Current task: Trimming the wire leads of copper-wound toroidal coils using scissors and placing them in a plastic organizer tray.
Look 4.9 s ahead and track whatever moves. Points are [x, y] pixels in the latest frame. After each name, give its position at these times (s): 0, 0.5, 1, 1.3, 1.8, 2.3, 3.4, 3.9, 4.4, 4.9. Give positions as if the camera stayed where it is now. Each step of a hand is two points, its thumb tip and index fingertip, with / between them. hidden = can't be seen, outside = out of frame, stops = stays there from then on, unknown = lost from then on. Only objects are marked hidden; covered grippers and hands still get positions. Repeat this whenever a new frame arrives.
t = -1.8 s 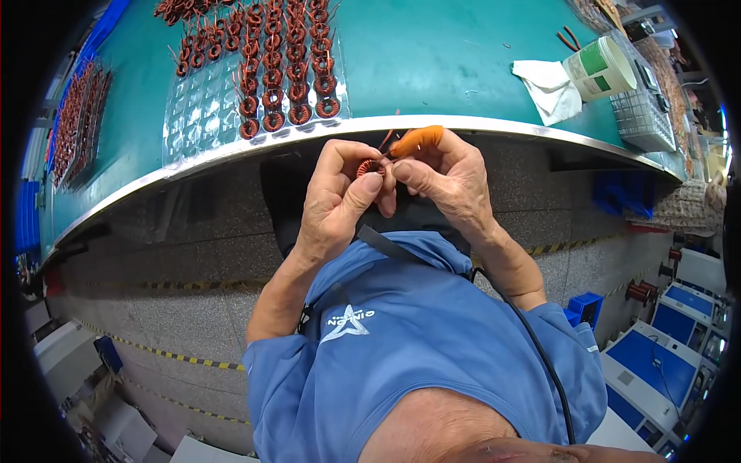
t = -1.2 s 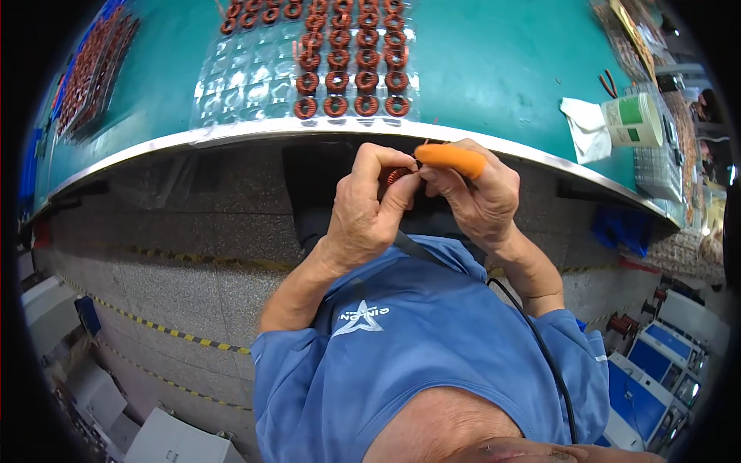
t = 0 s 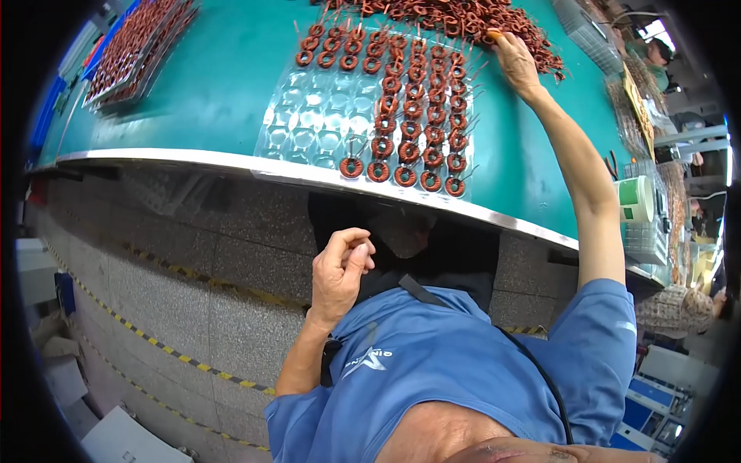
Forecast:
copper-wound toroidal coil: hidden hidden [489, 60] [522, 67] [467, 202] [492, 244] [472, 226] [454, 224] [465, 241] [457, 242]
left hand: [366, 245]/[369, 235] [397, 246]/[400, 235] unknown
right hand: [493, 45]/[491, 31] [529, 40]/[528, 38] [489, 48]/[494, 47] [532, 59]/[532, 56] [526, 208]/[520, 160] [509, 214]/[499, 205] [514, 230]/[519, 221] [504, 226]/[490, 215] [532, 226]/[506, 229] [525, 227]/[493, 210]

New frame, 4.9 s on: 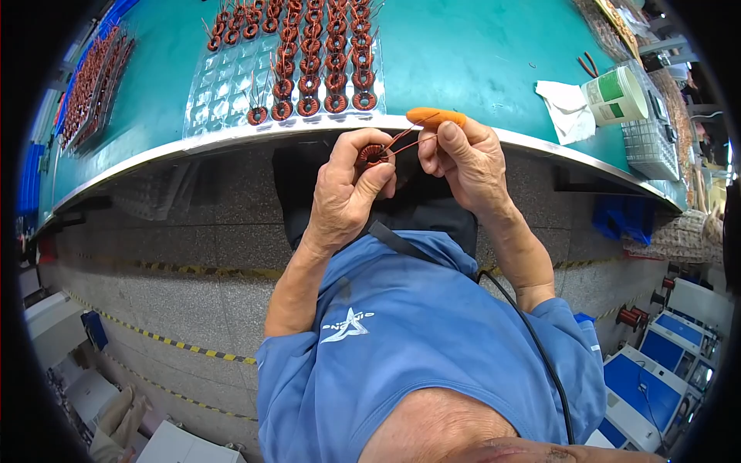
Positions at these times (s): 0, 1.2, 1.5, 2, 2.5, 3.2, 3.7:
copper-wound toroidal coil: [372, 157] [400, 157] [410, 169] [379, 152] [345, 157] [257, 34] [271, 41]
left hand: [391, 164]/[388, 142] [416, 170]/[409, 145] [419, 191]/[422, 151] [373, 150]/[392, 134] [348, 156]/[362, 147] [263, 27]/[263, 25] [275, 33]/[272, 31]
right hand: [450, 120]/[412, 115] [456, 149]/[437, 156] [437, 141]/[428, 155] [421, 128]/[420, 131] [369, 122]/[370, 111] outside outside

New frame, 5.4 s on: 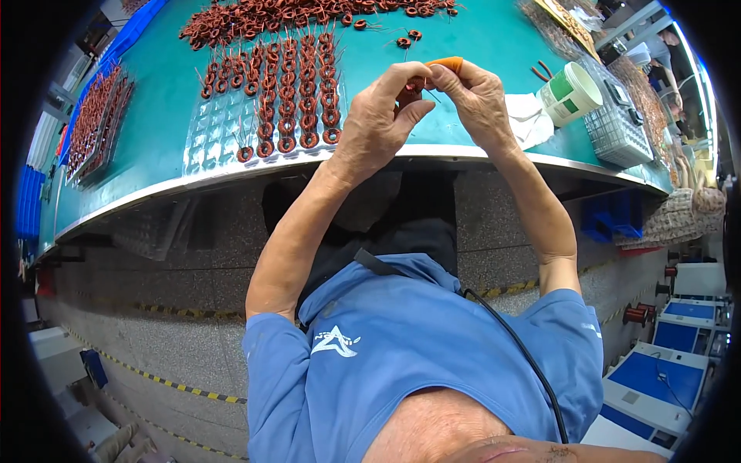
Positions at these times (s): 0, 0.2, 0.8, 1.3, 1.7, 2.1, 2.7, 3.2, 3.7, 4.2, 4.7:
copper-wound toroidal coil: [413, 86] [408, 86] [380, 105] [369, 119] [383, 111] [389, 126] [378, 138] [370, 147] [373, 134] [392, 155] [377, 151]
left hand: [435, 103]/[429, 73] [424, 95]/[426, 72] [406, 113]/[406, 96] [364, 111]/[366, 110] [379, 113]/[378, 99] [396, 134]/[397, 121] [375, 130]/[381, 144] [370, 153]/[375, 142] [381, 136]/[385, 124] [399, 171]/[393, 147] [378, 150]/[385, 144]
right hand: [433, 69]/[424, 70] [429, 77]/[435, 74] [432, 89]/[420, 105] [395, 103]/[389, 110] [399, 109]/[387, 123] [431, 111]/[412, 125] [405, 128]/[401, 117] [395, 133]/[393, 142] [431, 127]/[417, 136] [409, 144]/[404, 157] [401, 136]/[396, 139]

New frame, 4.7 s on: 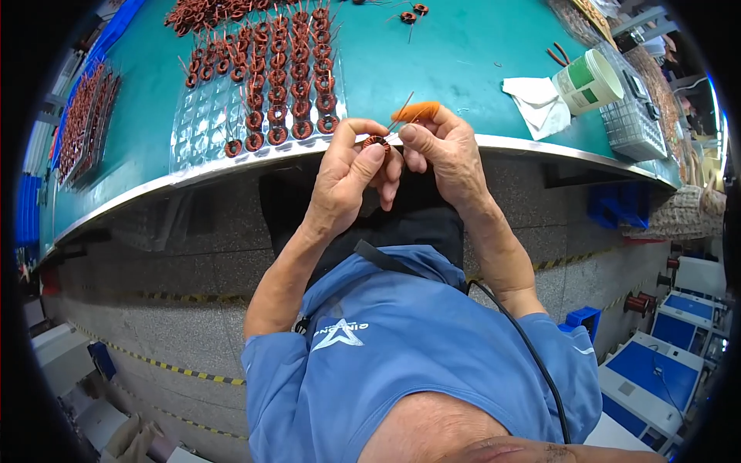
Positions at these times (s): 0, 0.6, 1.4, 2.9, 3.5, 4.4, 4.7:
copper-wound toroidal coil: [375, 146] [313, 144] [236, 85] [235, 92] stops
copper-wound toroidal coil: [420, 9] [420, 9] [420, 9] [404, 87] [359, 98] [363, 129] [361, 134]
left hand: [376, 143]/[385, 134] [313, 144]/[320, 135] [236, 80]/[236, 78] [388, 79]/[413, 89] [369, 104]/[374, 80] [350, 126]/[378, 133] [374, 136]/[384, 129]
right hand: [403, 127]/[397, 127] [393, 107]/[380, 107] [409, 19]/outside [436, 85]/[433, 84] [420, 112]/[406, 100] [415, 120]/[402, 116] [415, 118]/[405, 116]

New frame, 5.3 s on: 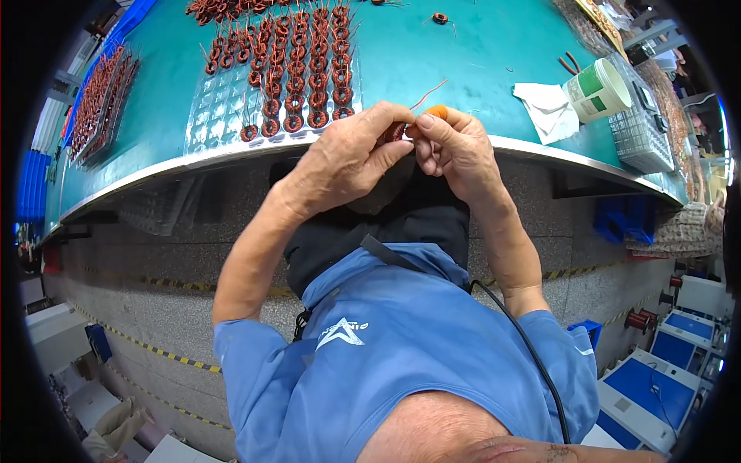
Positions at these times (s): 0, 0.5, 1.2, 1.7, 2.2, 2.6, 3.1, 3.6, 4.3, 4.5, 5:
copper-wound toroidal coil: [249, 133] [249, 133] [249, 133] [249, 133] [249, 133] [249, 133] [250, 130] [254, 108] [248, 114] stops
copper-wound toroidal coil: [396, 132] [386, 138] [363, 129] [202, 71] [251, 89] [248, 95] stops
copper-wound toroidal coil: [440, 19] [440, 19] [440, 19] [440, 19] [440, 19] [440, 19] [440, 19] [441, 18] [389, 58] [348, 115] [356, 164]
left hand: [406, 148]/[413, 117] [380, 149]/[389, 134] [374, 127]/[382, 122] [219, 72]/[222, 67] [256, 80]/[257, 78] [232, 97]/[236, 95] [253, 123]/[251, 116] [242, 93]/[241, 86] [255, 108]/[248, 84] [353, 132]/[343, 90] [360, 168]/[370, 141]
right hand: [428, 113]/[416, 130] [410, 122]/[406, 135] [398, 117]/[395, 126] [468, 55]/[471, 53] [463, 36]/[472, 22] [451, 25]/[455, 22] [455, 26]/[454, 20] [453, 25]/[454, 21] [425, 41]/[413, 32] [385, 79]/[364, 71] [382, 136]/[381, 127]

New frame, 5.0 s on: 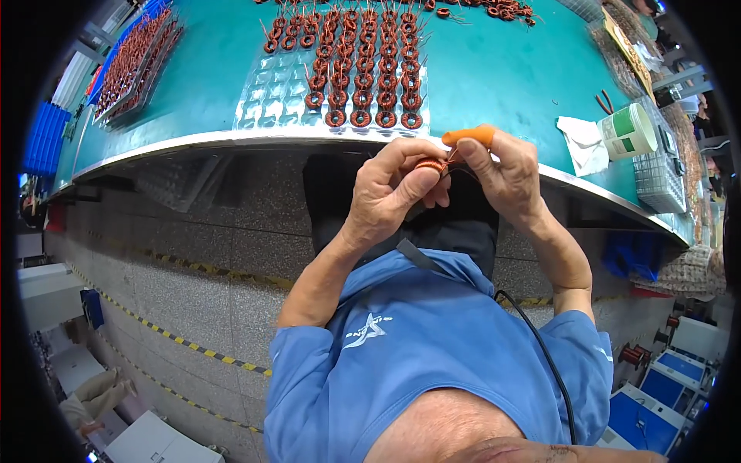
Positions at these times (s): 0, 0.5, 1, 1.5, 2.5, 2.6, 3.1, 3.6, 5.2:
copper-wound toroidal coil: [431, 169] [434, 144] [426, 152] [418, 149] [417, 162] [415, 158] [414, 153] [430, 159] [434, 166]
left hand: [437, 174]/[446, 150] [442, 150]/[443, 129] [440, 164]/[443, 146] [436, 161]/[435, 136] [427, 161]/[434, 162] [429, 161]/[436, 160] [426, 160]/[433, 143] [445, 176]/[439, 146] [453, 181]/[436, 145]
right hand: [457, 147]/[454, 138] [453, 170]/[468, 158] [486, 127]/[461, 127] [462, 150]/[448, 146] [472, 143]/[456, 152] [473, 150]/[461, 152] [491, 146]/[482, 138] [463, 149]/[452, 151] [478, 147]/[464, 163]

